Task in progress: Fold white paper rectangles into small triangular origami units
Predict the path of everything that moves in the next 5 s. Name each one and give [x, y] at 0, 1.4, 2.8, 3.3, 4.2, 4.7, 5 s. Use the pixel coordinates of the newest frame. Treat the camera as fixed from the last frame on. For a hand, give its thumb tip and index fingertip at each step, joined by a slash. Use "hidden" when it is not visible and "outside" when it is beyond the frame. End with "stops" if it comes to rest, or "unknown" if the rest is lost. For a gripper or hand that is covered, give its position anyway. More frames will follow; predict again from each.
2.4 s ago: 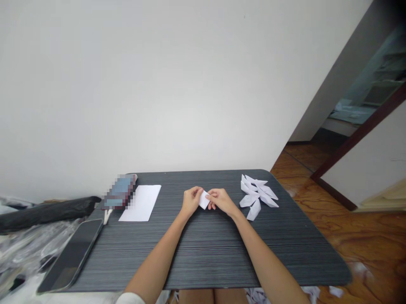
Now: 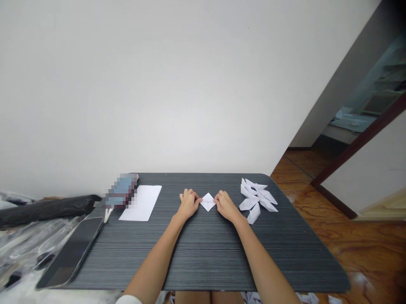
left hand: [201, 199]/[199, 202] [203, 198]/[204, 199] [206, 195]/[207, 197] [207, 197]/[209, 197] [202, 198]/[204, 200] [201, 201]/[206, 203] [202, 207]/[205, 206]
right hand: [216, 199]/[215, 204] [210, 198]/[212, 200] [209, 198]/[210, 201] [212, 195]/[212, 198] [211, 199]/[210, 201] [211, 199]/[212, 197] [214, 199]/[210, 196]

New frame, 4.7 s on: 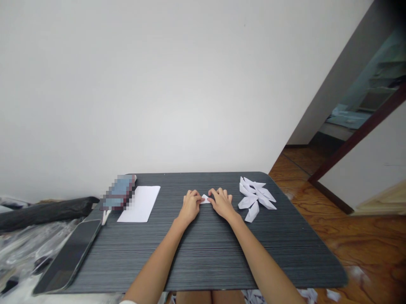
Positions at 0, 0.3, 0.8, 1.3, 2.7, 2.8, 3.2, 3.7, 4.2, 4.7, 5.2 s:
left hand: [200, 200]/[205, 203] [201, 207]/[204, 206] [209, 199]/[208, 198] [215, 203]/[210, 202] [205, 190]/[207, 186] [205, 190]/[207, 187] [207, 193]/[204, 186] [214, 201]/[213, 206] [214, 201]/[212, 211] [207, 193]/[204, 207] [211, 199]/[211, 209]
right hand: [210, 199]/[210, 196] [213, 198]/[209, 196] [211, 194]/[211, 193] [214, 196]/[211, 196] [212, 191]/[208, 187] [212, 191]/[208, 188] [212, 194]/[208, 188] [210, 198]/[210, 200] [211, 193]/[211, 200] stops

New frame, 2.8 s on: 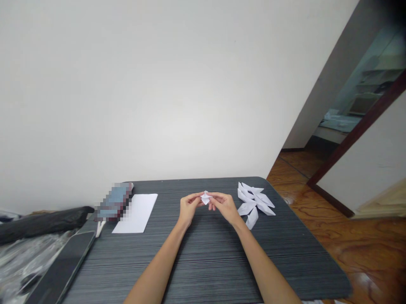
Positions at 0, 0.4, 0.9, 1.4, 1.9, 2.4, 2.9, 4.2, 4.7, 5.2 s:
left hand: [202, 197]/[205, 194] [205, 200]/[201, 193] [212, 209]/[211, 213] [212, 208]/[211, 219] [204, 200]/[202, 215] [209, 206]/[209, 216] [204, 205]/[206, 198] [199, 202]/[206, 203] [205, 214]/[209, 204] [203, 207]/[205, 203]
right hand: [209, 198]/[205, 195] [209, 201]/[206, 195] [208, 205]/[208, 207] [209, 201]/[208, 207] [206, 200]/[207, 210] [208, 200]/[210, 209] [205, 203]/[201, 203] [210, 204]/[206, 205] [212, 208]/[211, 209] [210, 208]/[206, 206]

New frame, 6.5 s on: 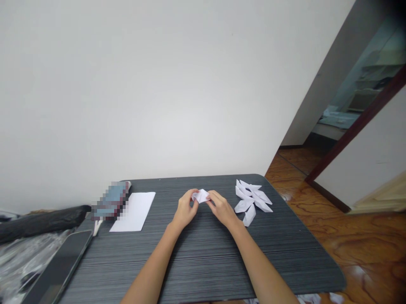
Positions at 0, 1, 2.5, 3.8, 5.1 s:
small folded white paper origami piece: [202, 196] [202, 199] [202, 200] [199, 201] [232, 201]
left hand: [196, 200]/[200, 192] [203, 206]/[200, 202] [201, 201]/[202, 207] [193, 196]/[200, 200] [133, 242]/[138, 218]
right hand: [208, 201]/[205, 201] [205, 207]/[202, 202] [203, 201]/[203, 198] [205, 200]/[198, 201] [225, 200]/[218, 198]

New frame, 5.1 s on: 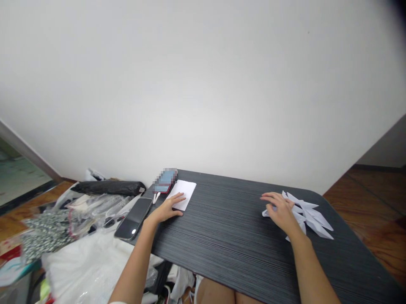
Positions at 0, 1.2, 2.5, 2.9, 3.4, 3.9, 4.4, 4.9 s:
white rectangular paper sheet: [181, 194] [225, 192] [246, 200] [248, 202] [250, 204] [248, 205] [245, 200] [233, 193]
left hand: [182, 214]/[186, 198] [213, 179]/[212, 182] [239, 192]/[240, 193] [242, 193]/[245, 192] [242, 194]/[246, 196] [240, 193]/[242, 196] [237, 189]/[239, 191] [223, 182]/[225, 185]
right hand: [270, 204]/[261, 201] [250, 198]/[246, 187] [250, 197]/[247, 195] [252, 196]/[249, 196] [253, 195]/[250, 199] [256, 193]/[252, 196] [250, 198]/[244, 201] [240, 208]/[241, 213]

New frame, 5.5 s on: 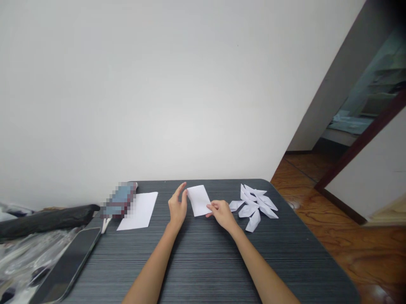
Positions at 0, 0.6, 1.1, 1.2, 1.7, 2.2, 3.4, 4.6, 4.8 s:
white rectangular paper sheet: [199, 200] [200, 216] [209, 207] [208, 204] [210, 206] [211, 203] [205, 211] [209, 212] [209, 213]
left hand: [187, 193]/[187, 185] [194, 200]/[192, 204] [202, 202]/[204, 202] [202, 199]/[202, 199] [201, 197]/[206, 204] [204, 201]/[207, 203] [202, 202]/[205, 200] [203, 203]/[205, 204] [202, 203]/[204, 204]
right hand: [206, 205]/[207, 212] [211, 205]/[209, 213] [216, 196]/[213, 192] [214, 199]/[210, 193] [213, 204]/[207, 198] [216, 204]/[207, 199] [212, 202]/[210, 203] [210, 202]/[209, 202] [212, 203]/[211, 198]

